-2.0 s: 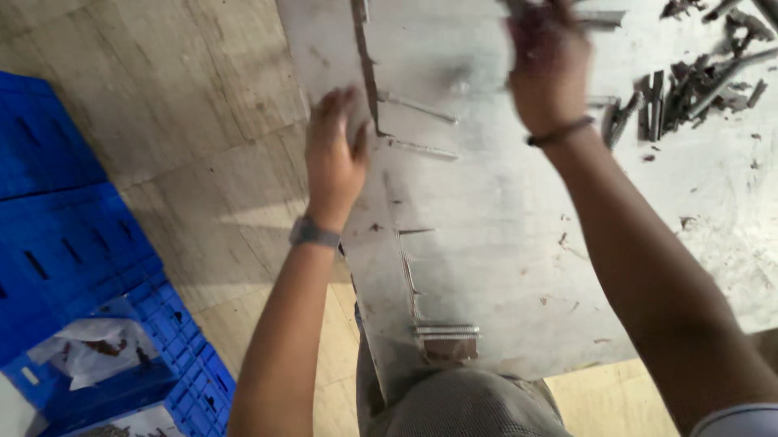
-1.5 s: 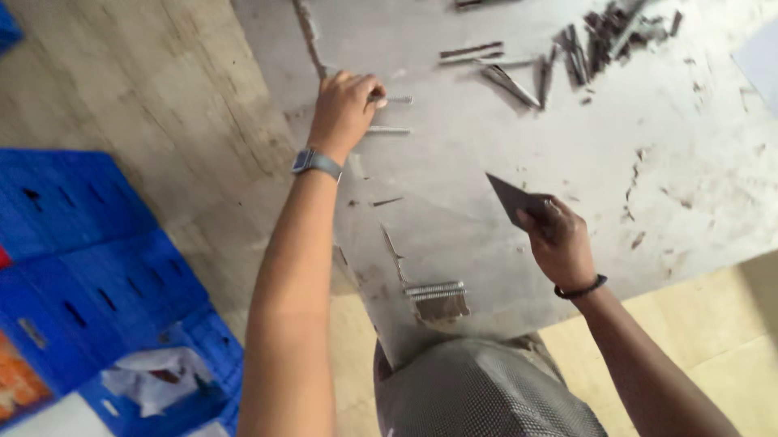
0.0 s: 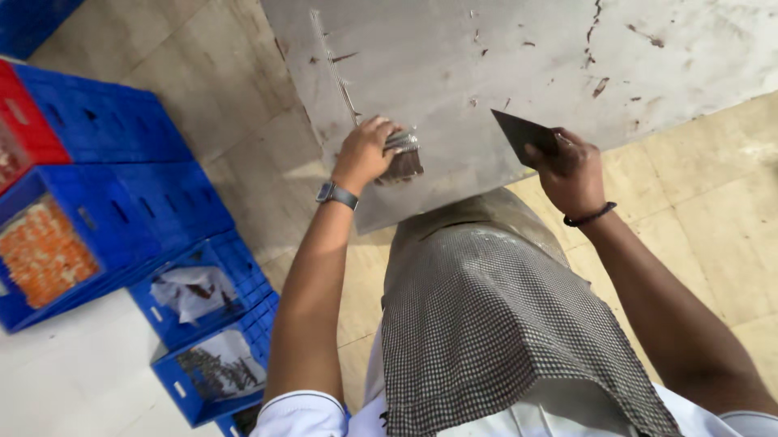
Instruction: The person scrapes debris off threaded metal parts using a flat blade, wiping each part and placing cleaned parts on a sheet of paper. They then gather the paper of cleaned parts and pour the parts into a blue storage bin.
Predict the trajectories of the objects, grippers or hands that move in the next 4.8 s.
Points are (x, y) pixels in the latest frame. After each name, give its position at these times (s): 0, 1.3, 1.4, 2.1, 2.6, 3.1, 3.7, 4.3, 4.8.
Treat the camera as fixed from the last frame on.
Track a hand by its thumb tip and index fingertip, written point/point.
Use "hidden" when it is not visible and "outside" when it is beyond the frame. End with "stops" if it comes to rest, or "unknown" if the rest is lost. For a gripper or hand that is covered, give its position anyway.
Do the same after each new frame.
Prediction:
dark metal scraper blade: (524, 136) (606, 94) (614, 90) (700, 73) outside outside (464, 172) (423, 179) outside
small bunch of striped rolls: (400, 141) (502, 49) (530, 32) outside hidden hidden hidden hidden hidden
small brown patch of scrapings: (402, 165) (402, 165) (402, 165) (402, 165) (402, 165) (402, 165) (402, 165) (389, 140) (373, 49)
left hand: (397, 152)/(398, 130) (485, 38)/(493, 33) (525, 35)/(518, 21) outside (502, 22)/(491, 19) (365, 183)/(368, 171) (386, 384)/(391, 386) (301, 332)/(300, 324) (265, 319)/(269, 312)
right hand: (529, 148)/(537, 142) (611, 102)/(607, 98) (620, 101)/(614, 101) (707, 77)/(699, 73) (613, 8)/outside outside (462, 189)/(445, 178) (418, 184)/(401, 176) outside

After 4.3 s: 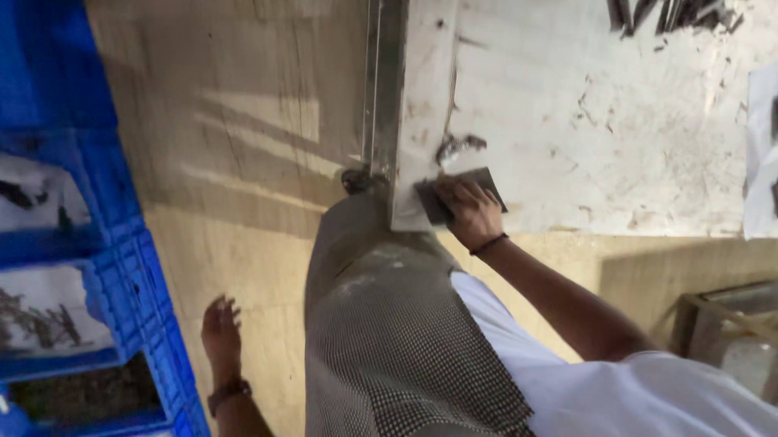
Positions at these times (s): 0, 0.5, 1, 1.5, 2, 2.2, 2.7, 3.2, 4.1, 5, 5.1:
dark metal scraper blade: (458, 195) outside (439, 142) outside outside outside outside outside outside (593, 17) (628, 18)
small brown patch of scrapings: (459, 148) (494, 50) outside stops
left hand: (228, 301)/(225, 291) (173, 273)/(177, 265) (140, 168)/(146, 172) outside outside outside outside outside outside outside outside
right hand: (450, 197)/(438, 183) outside (431, 133)/(431, 120) outside outside outside outside outside outside outside/(581, 20) (649, 22)/(632, 46)

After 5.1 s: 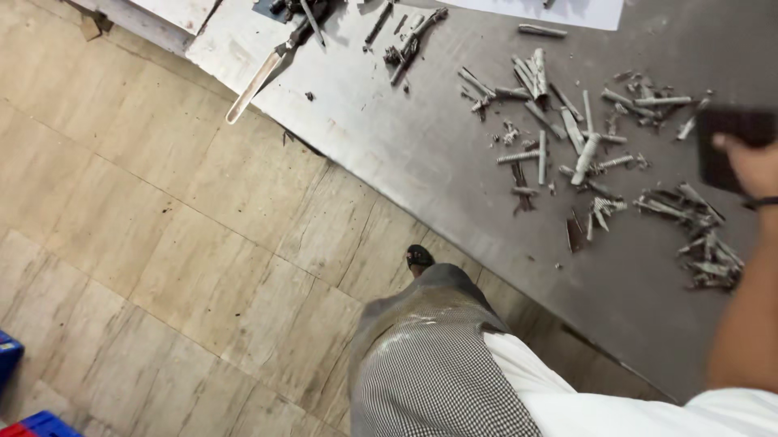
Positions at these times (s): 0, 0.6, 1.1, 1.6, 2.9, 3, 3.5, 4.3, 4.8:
dark metal scraper blade: (733, 146) (452, 166) (441, 194) (441, 201) (509, 181) (490, 163) (497, 136) (458, 137) (487, 115)
blue-grey metal scraper blade: (272, 8) (272, 8) (305, 19) (296, 14) (453, 76) (462, 93) (453, 144) (430, 104) (444, 142)
left hand: (318, 371)/(317, 373) (262, 152)/(262, 150) (297, 16)/outside outside (424, 9)/(486, 54) (440, 28)/(500, 74) (457, 104)/(487, 128) (384, 42)/(446, 68) (440, 115)/(467, 124)
right hand: (705, 134)/(723, 124) (465, 180)/(457, 164) (446, 209)/(443, 186) (438, 218)/(440, 191) (496, 182)/(496, 197) (473, 171)/(478, 174) (488, 139)/(496, 131) (454, 151)/(458, 147) (484, 124)/(497, 111)

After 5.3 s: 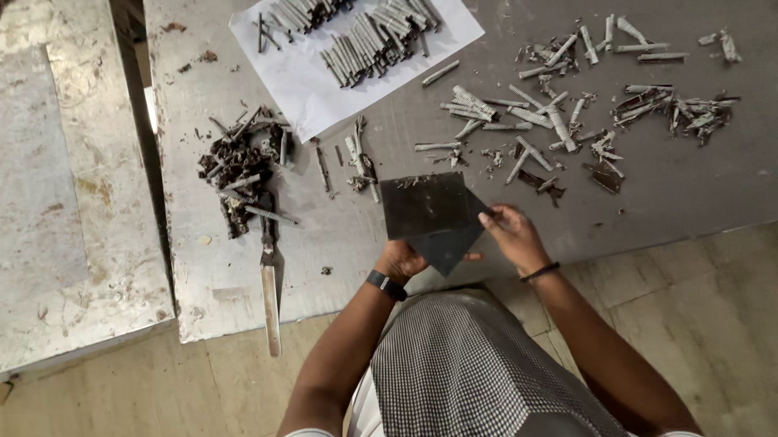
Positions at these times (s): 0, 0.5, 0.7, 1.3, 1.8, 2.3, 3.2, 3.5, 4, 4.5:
dark metal scraper blade: (424, 204) (404, 208) (416, 202) (425, 211) (441, 194) (487, 208) (212, 353) (191, 327) (215, 307) (213, 307)
blue-grey metal scraper blade: (452, 243) (531, 181) (457, 212) (487, 182) (504, 191) (468, 171) (384, 250) (344, 260) (367, 257) (396, 229)
left hand: (401, 202)/(447, 203) (359, 179)/(410, 164) (368, 172)/(408, 165) (404, 187)/(436, 188) (360, 172)/(428, 166) (467, 198)/(458, 170) (204, 341)/(219, 315) (169, 351)/(216, 301) (225, 324)/(212, 326) (284, 271)/(253, 263)
right hand: (482, 214)/(490, 204) (543, 177)/(540, 172) (473, 226)/(469, 227) (491, 195)/(489, 184) (507, 204)/(503, 187) (466, 189)/(464, 181) (387, 257)/(369, 256) (365, 264)/(349, 255) (381, 262)/(375, 254) (412, 235)/(407, 226)

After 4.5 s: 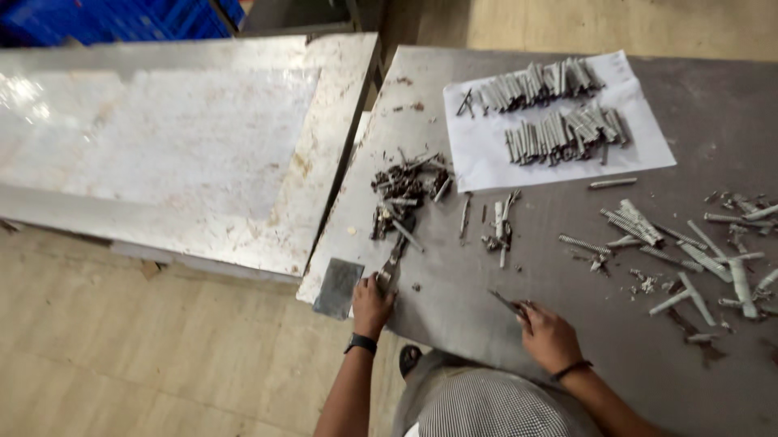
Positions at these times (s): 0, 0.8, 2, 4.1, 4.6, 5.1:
blue-grey metal scraper blade: (507, 305) (524, 312) (508, 319) (477, 315) stops
long palette knife with black handle: (389, 267) (363, 242) (273, 205) stops
white paper sheet with striped rolls: (553, 121) (553, 121) (553, 121) (547, 140) (552, 145) (545, 147)
left hand: (393, 290)/(374, 271) (361, 270)/(351, 263) (396, 308)/(400, 293) (446, 130)/(448, 131) stops
right hand: (521, 318)/(519, 307) (538, 328)/(542, 318) (525, 345)/(528, 329) (636, 90)/(640, 94) (639, 101)/(643, 102) (632, 100)/(639, 104)

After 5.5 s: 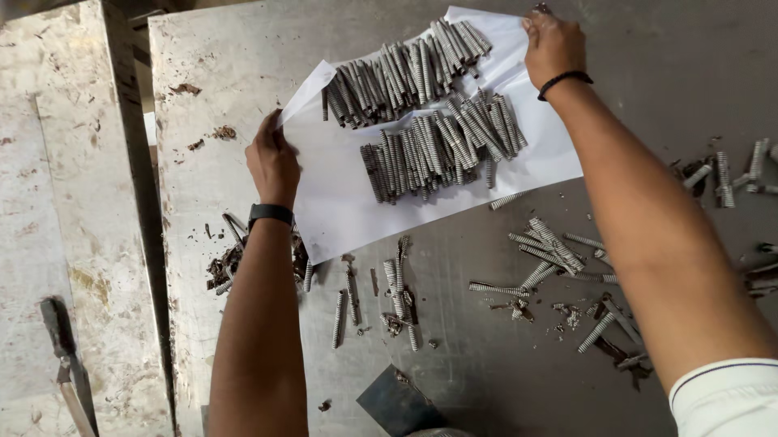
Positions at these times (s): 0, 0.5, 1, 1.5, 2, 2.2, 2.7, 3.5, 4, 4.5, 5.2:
white paper sheet with striped rolls: (423, 127) (427, 140) (427, 147) (433, 163) (508, 298) (583, 384) outside outside outside outside outside
left hand: (274, 126)/(280, 108) (276, 124)/(285, 107) (269, 122)/(279, 103) (255, 109)/(267, 90) (313, 122)/(334, 106) (383, 143)/(408, 125) (657, 222)/(689, 207) outside outside (681, 247)/(685, 227) (691, 244)/(653, 233)
right hand: (531, 22)/(523, 15) (550, 28)/(549, 23) (553, 27)/(551, 25) (592, 19)/(594, 15) (747, 141)/(742, 138) outside outside outside outside outside outside

